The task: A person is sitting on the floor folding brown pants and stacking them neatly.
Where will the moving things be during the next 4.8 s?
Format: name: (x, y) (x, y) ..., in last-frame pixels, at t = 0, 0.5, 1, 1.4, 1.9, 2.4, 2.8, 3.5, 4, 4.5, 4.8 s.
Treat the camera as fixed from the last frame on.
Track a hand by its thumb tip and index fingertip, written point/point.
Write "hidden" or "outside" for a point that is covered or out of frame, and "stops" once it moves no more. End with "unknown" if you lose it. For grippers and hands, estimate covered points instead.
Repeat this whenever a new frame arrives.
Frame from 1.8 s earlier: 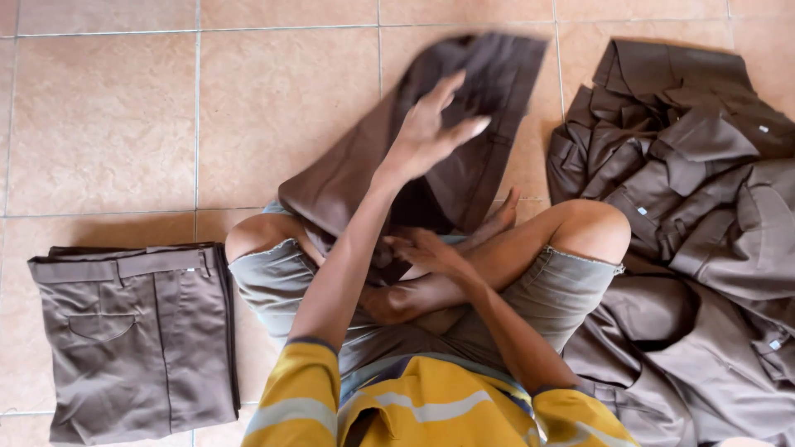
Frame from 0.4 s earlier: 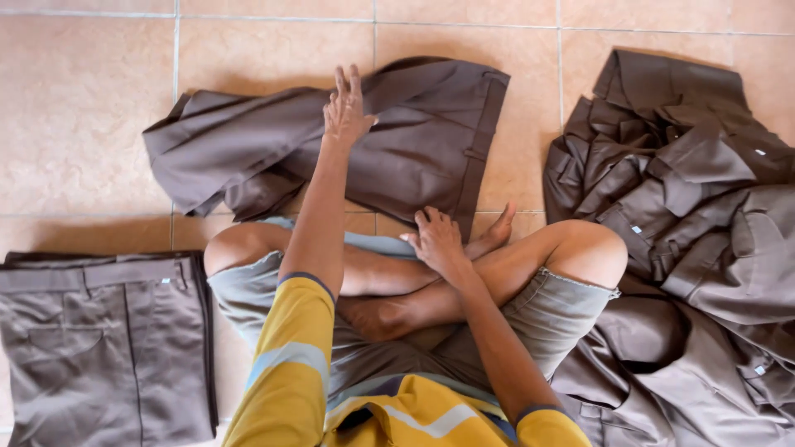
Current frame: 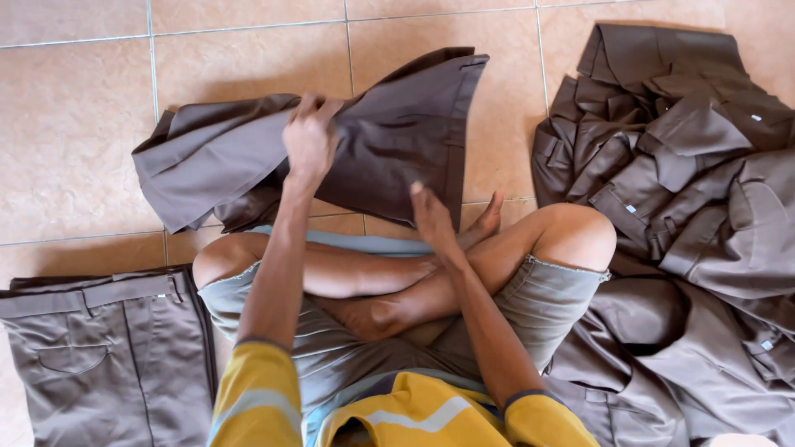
brown pants: (329, 147) (311, 191) (309, 140) (308, 147) (303, 151) (303, 155) (300, 155) (318, 158) (313, 159) (305, 157) (277, 164)
left hand: (327, 121)/(344, 112) (329, 242)/(343, 236) (279, 184)/(297, 173) (361, 204)/(362, 191) (400, 169)/(404, 157) (375, 166)/(377, 158) (354, 145)/(361, 133) (413, 164)/(426, 156) (410, 168)/(423, 162) (417, 170)/(416, 163) (409, 152)/(403, 138)
right hand: (415, 189)/(412, 191) (450, 169)/(470, 170) (457, 121)/(471, 100) (459, 156)/(479, 150) (463, 167)/(457, 160) (449, 202)/(454, 186) (446, 186)/(449, 169) (445, 151)/(448, 140) (435, 155)/(439, 143) (440, 153)/(445, 148) (351, 233)/(345, 228)

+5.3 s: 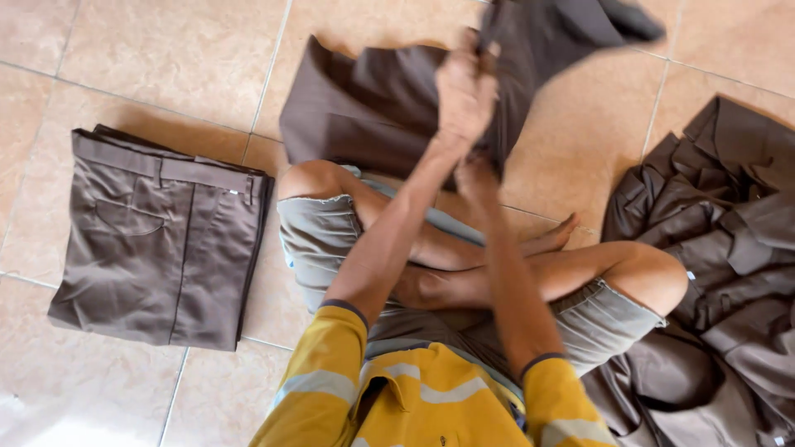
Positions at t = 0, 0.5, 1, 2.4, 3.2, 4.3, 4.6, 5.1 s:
brown pants: (429, 93) (491, 100) (486, 100) (491, 102) (487, 106) (515, 101) (505, 76) (452, 90)
left hand: (491, 52)/(483, 49) (350, 104)/(333, 105) (328, 111)/(306, 115) (329, 112)/(313, 112) (330, 114)/(315, 114) (525, 141)/(544, 128) (435, 54)/(453, 38) (327, 67)/(336, 50)
right hand: (460, 155)/(467, 156) (565, 193)/(573, 203) (536, 188)/(554, 195) (524, 173)/(531, 167) (535, 178)/(535, 174) (565, 146)/(560, 141) (575, 156)/(578, 144) (576, 155)/(572, 143)

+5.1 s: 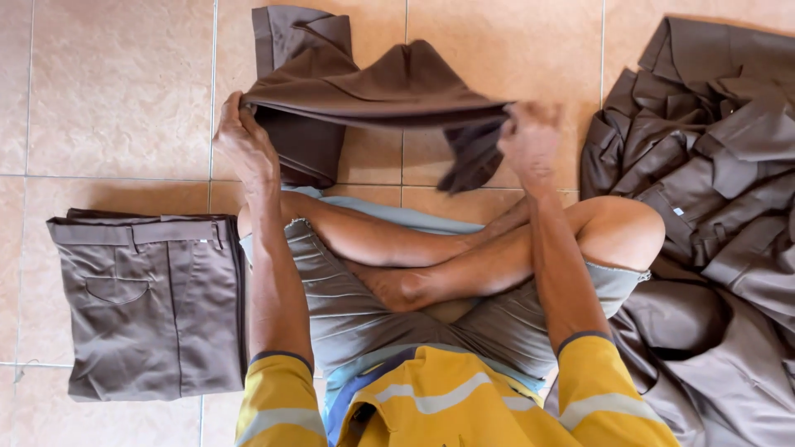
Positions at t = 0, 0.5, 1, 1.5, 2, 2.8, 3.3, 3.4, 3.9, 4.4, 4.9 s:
brown pants: (366, 97) (360, 62) (379, 109) (361, 103) (358, 101) (355, 106) (355, 105) (353, 103) (352, 114) (322, 114) (331, 115)
left hand: (237, 108)/(241, 91) (197, 47)/(208, 30) (221, 182)/(225, 163) (348, 163)/(331, 130) (346, 139)/(337, 119) (352, 126)/(316, 109) (374, 140)/(348, 112) (375, 140)/(349, 111) (364, 149)/(362, 131) (383, 169)/(373, 140) (382, 171)/(371, 141)
right hand: (512, 126)/(505, 115) (600, 77)/(589, 52) (506, 174)/(500, 169) (506, 157)/(505, 154) (515, 128)/(517, 133) (550, 124)/(552, 131) (502, 128)/(513, 103) (507, 136)/(526, 107) (523, 130)/(529, 129) (433, 109)/(433, 101) (465, 136)/(473, 136)

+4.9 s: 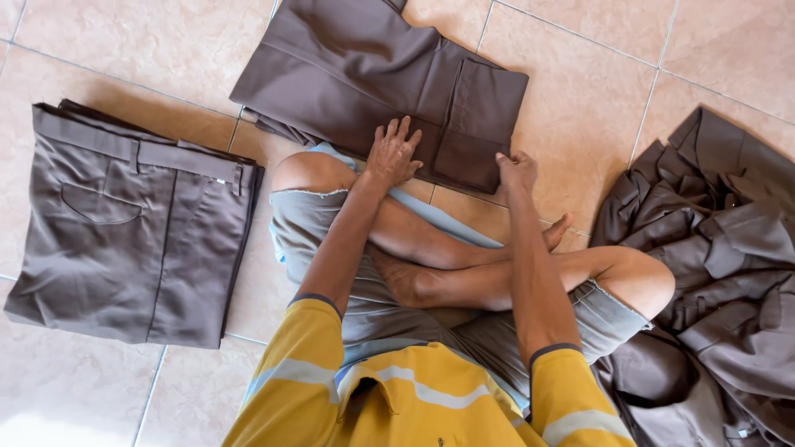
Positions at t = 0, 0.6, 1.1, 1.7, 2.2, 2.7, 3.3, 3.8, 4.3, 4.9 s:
brown pants: (383, 93) (457, 103) (453, 99) (425, 86) (464, 110) (465, 110) (464, 92) (458, 95) (440, 83) (411, 86)
left hand: (421, 165)/(420, 132) (424, 168)/(427, 143) (427, 164)/(428, 139) (424, 171)/(426, 145) (446, 157)/(433, 146) (417, 163)/(409, 121) (417, 147)/(406, 102) (517, 160)/(507, 153) (421, 122)/(414, 115) (413, 126)/(404, 122)
right hand: (500, 155)/(506, 157) (548, 168)/(572, 169) (553, 153)/(550, 145) (542, 156)/(551, 164) (601, 173)/(635, 174) (511, 169)/(537, 162) (503, 165)/(532, 152) (536, 147)/(538, 142) (566, 144)/(577, 145) (547, 159)/(559, 166)

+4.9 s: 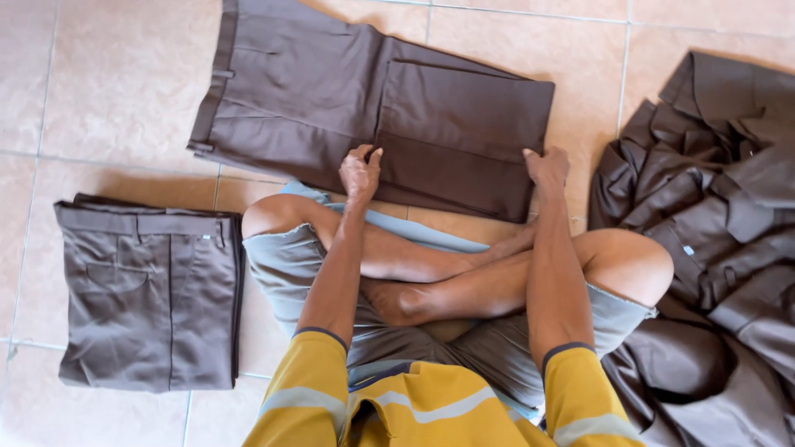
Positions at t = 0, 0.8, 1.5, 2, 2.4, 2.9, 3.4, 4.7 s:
brown pants: (373, 112) (380, 119) (382, 118) (379, 118) (383, 116) (451, 135) (390, 109) (429, 111)
left hand: (381, 149)/(373, 147) (393, 144)/(387, 140) (388, 143)/(385, 143) (388, 144)/(386, 141) (388, 157)/(386, 139) (453, 189)/(461, 177) (442, 190)/(439, 186) (346, 142)/(327, 128)
right hand: (530, 149)/(546, 154) (553, 148)/(563, 156) (558, 156)/(567, 159) (547, 146)/(567, 158) (561, 145)/(571, 146) (634, 93)/(644, 122) (425, 105)/(435, 97) (507, 153)/(520, 159)

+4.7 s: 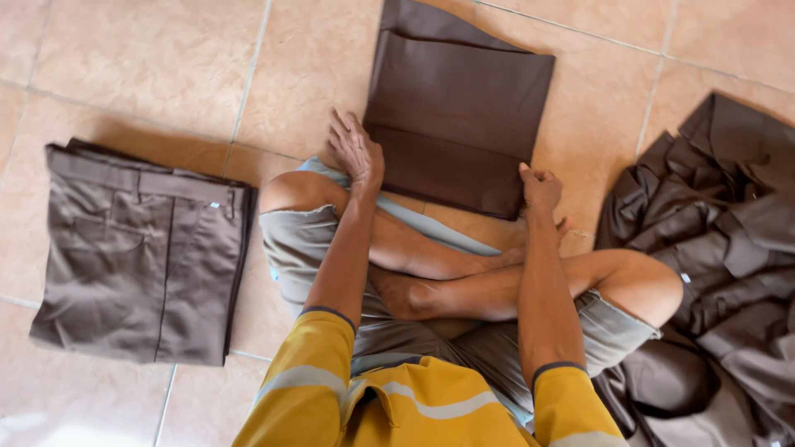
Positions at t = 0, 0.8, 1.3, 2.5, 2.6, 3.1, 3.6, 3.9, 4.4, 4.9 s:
brown pants: (453, 112) (456, 113) (458, 112) (451, 115) (451, 112) (453, 103) (396, 42) (456, 108) (473, 102) (468, 107)
left hand: (366, 131)/(349, 113) (397, 133)/(377, 107) (398, 131)/(378, 105) (380, 126)/(358, 117) (381, 127)/(359, 117) (387, 40)/(398, 63) (501, 21)/outside (460, 205)/(471, 169) (430, 188)/(428, 173) (402, 147)/(400, 143)
right hand: (522, 165)/(532, 173) (518, 108)/(544, 94) (543, 92)/(567, 76) (483, 193)/(496, 169) (483, 193)/(497, 169) (488, 178)/(503, 162) (494, 164)/(500, 160) (511, 183)/(494, 195) (518, 162)/(527, 168) (505, 176)/(523, 179)

